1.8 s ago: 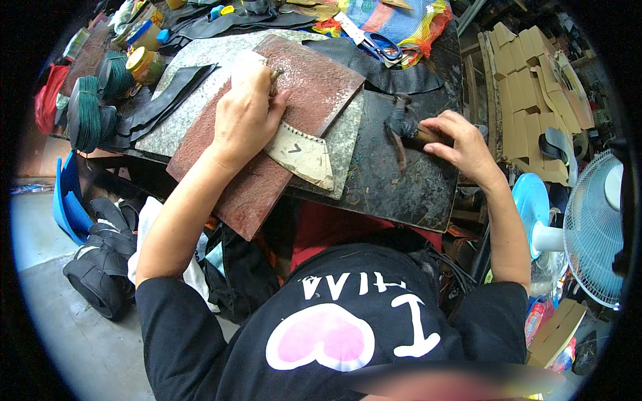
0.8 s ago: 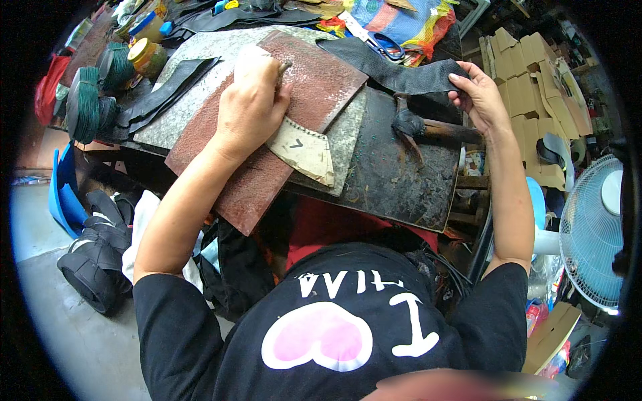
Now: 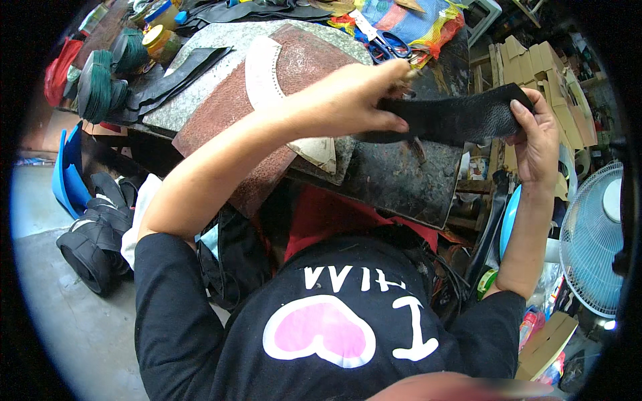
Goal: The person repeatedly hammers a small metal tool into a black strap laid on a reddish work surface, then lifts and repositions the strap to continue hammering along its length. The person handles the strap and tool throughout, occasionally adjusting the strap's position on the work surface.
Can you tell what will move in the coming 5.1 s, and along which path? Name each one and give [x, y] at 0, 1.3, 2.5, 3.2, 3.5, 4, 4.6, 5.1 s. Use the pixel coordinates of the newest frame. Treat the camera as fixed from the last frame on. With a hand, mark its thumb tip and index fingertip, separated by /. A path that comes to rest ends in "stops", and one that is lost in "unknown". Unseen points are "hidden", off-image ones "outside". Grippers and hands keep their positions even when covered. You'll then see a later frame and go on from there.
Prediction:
black leather strap: [441, 119] [361, 87] [336, 70] [342, 72] [335, 70] [318, 60] [335, 72] [338, 88]
small metal punch: [409, 75] [298, 33] [273, 22] [272, 27] [273, 24] [262, 20] [283, 26] [295, 21]
curved white template marked 7: [267, 94] [267, 94] outside [385, 21] [378, 19] [362, 14] stops
reddish rectangular board: [251, 112] [251, 112] [251, 112] [251, 112] [251, 112] [251, 112] [269, 143] [276, 143]
left hand: [402, 127]/[399, 83] [314, 61]/[302, 54] [287, 42]/[274, 35] [287, 48]/[275, 36] [288, 43]/[276, 32] [271, 36]/[260, 27] [288, 47]/[279, 38] [302, 46]/[294, 33]
right hand: [511, 97]/[510, 89] [440, 90]/[440, 76] [482, 14]/outside [448, 53]/[441, 41] [450, 29]/[445, 12] [393, 82]/[378, 54] [394, 86]/[374, 59] [395, 124]/[373, 97]

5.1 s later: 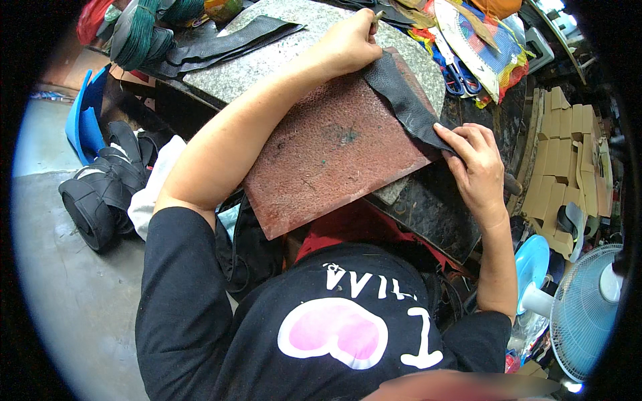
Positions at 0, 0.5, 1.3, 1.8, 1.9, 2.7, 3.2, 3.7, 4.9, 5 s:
claw hammer with taped head: [510, 184] [486, 170] [475, 117] [496, 105] [500, 103] [447, 106] [446, 109] [446, 108] [468, 76] [486, 65]
black leather strap: [406, 104] [413, 116] [408, 104] [417, 95] [417, 94] [399, 80] [414, 92] stops
small metal punch: [377, 19] [369, 19] [368, 18] [384, 25] [382, 23] [381, 19] [368, 4] [374, 29] [393, 34] [394, 30]
left hand: [377, 47]/[372, 31] [385, 50]/[377, 35] [386, 46]/[372, 31] [393, 52]/[380, 37] [393, 51]/[381, 35] [378, 38]/[369, 25] [370, 23]/[360, 21] [383, 35]/[383, 30] [395, 40]/[390, 34] [396, 40]/[392, 34]
right hand: [450, 156]/[440, 126] [492, 183]/[495, 154] [457, 151]/[462, 133] [481, 131]/[488, 119] [486, 131]/[491, 120] [458, 138]/[464, 110] [456, 140]/[463, 111] [456, 140]/[462, 112] [475, 105]/[482, 77] [491, 100]/[499, 69]

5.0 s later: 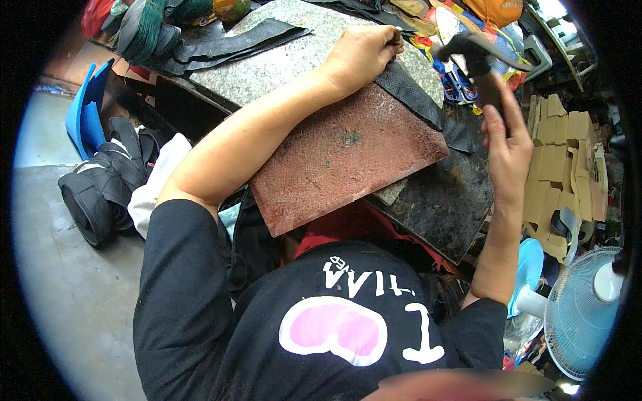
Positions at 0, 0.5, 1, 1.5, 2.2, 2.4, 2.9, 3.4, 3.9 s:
claw hammer with taped head: [483, 74] [449, 94] [443, 99] [468, 65] [456, 94] [580, 89] [446, 108] [549, 75] [449, 116]
small metal punch: [397, 38] [389, 34] [383, 35] [411, 43] [391, 37] [411, 43] [381, 32] [409, 45] [391, 35]
left hand: [398, 48]/[394, 42] [394, 39]/[390, 38] [393, 42]/[390, 39] [409, 51]/[404, 44] [400, 48]/[397, 44] [409, 56]/[406, 48] [396, 38]/[394, 40] [410, 58]/[406, 49] [399, 40]/[396, 41]
right hand: [487, 107]/[496, 77] [460, 119]/[468, 89] [452, 127]/[459, 98] [480, 98]/[488, 66] [468, 114]/[476, 84] [541, 105]/[554, 70] [453, 138]/[461, 105] [538, 115]/[551, 84] [456, 143]/[464, 111]

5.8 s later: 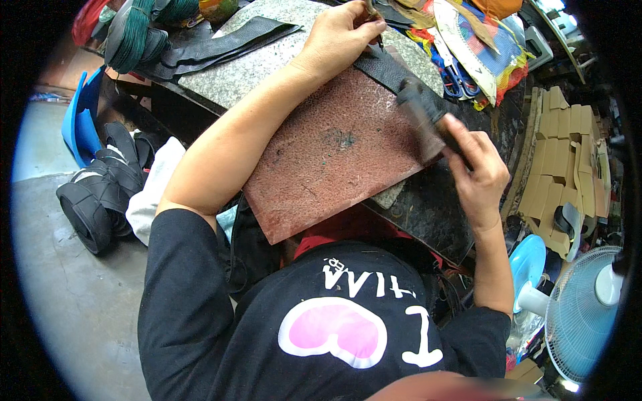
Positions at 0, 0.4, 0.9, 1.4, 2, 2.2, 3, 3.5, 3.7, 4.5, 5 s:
claw hammer with taped head: [433, 116] [404, 126] [404, 126] [404, 126] [404, 126] [404, 126] [521, 59] [444, 89] [443, 89] [451, 84] [459, 80]
black leather strap: [391, 76] [410, 87] [402, 74] [387, 68] [385, 70] [383, 69] [405, 91] stops
small metal punch: [373, 16] [373, 18] [372, 11] [377, 18] [375, 24] [373, 23] [408, 33] [381, 30] [376, 27] [391, 28] [386, 27]
left hand: [379, 21]/[376, 23] [374, 43]/[363, 29] [383, 42]/[369, 25] [381, 42]/[370, 23] [387, 32]/[385, 29] [384, 33]/[384, 32] [407, 49]/[402, 38] [388, 35]/[386, 32] [386, 33]/[384, 33] [396, 38]/[390, 33] [398, 40]/[393, 37]
right hand: [446, 147]/[448, 112] [436, 90]/[435, 71] [423, 81]/[430, 77] [426, 84]/[396, 66] [426, 82]/[395, 67] [431, 84]/[397, 71] [520, 89]/[516, 60] [458, 104]/[458, 79] [454, 109]/[456, 85] [462, 104]/[463, 79] [479, 97]/[479, 68]

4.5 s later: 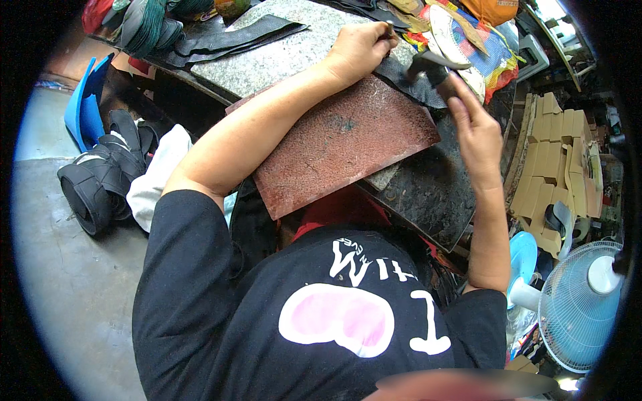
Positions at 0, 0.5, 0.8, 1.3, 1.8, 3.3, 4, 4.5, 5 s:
claw hammer with taped head: [441, 80] [448, 76] [457, 59] [438, 92] [563, 105] [439, 100] [434, 98] [395, 113] [395, 113]
black leather strap: [397, 76] [397, 76] [397, 76] [397, 76] [397, 76] [397, 76] [397, 76] [386, 63] [370, 58]
small metal punch: [389, 31] [384, 30] [407, 40] [382, 30] [411, 42] [387, 28] [370, 24] [361, 11] [368, 14]
left hand: [393, 40]/[388, 35] [395, 42]/[391, 39] [406, 52]/[401, 43] [391, 39]/[388, 40] [407, 53]/[405, 45] [392, 41]/[387, 32] [381, 32]/[378, 32] [367, 34]/[350, 24] [366, 42]/[358, 21]
right hand: [451, 98]/[453, 76] [465, 90]/[466, 66] [484, 79]/[483, 58] [447, 112]/[450, 91] [535, 87]/[531, 54] [451, 117]/[454, 93] [441, 116]/[444, 92] [420, 85]/[416, 69] [406, 95]/[399, 74]

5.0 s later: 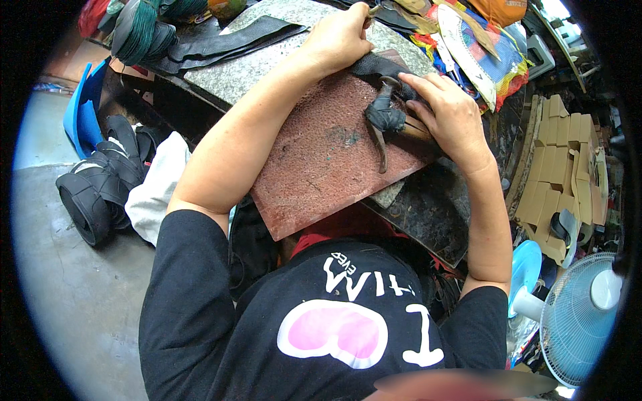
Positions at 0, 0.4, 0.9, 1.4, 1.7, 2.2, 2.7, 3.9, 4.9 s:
claw hammer with taped head: [401, 122] [401, 122] [401, 122] [401, 125] [437, 110] [446, 105] [446, 104] [443, 99] [488, 54]
black leather strap: [375, 65] [374, 62] [381, 62] [389, 66] stops
small metal punch: [372, 14] [374, 8] [382, 12] [380, 12] [379, 16] [378, 23] [379, 26] [374, 24] [419, 39]
left hand: [370, 45]/[362, 21] [369, 40]/[364, 18] [364, 34]/[367, 19] [365, 33]/[367, 17] [391, 19]/[362, 6] [387, 32]/[386, 32] [389, 35]/[388, 33] [388, 30]/[390, 32] [413, 55]/[409, 44]
right hand: [414, 103]/[407, 81] [412, 104]/[404, 79] [410, 105]/[401, 78] [422, 141]/[425, 113] [446, 138]/[450, 114] [458, 126]/[459, 110] [457, 124]/[459, 109] [452, 121]/[455, 95] [500, 85]/[503, 58]

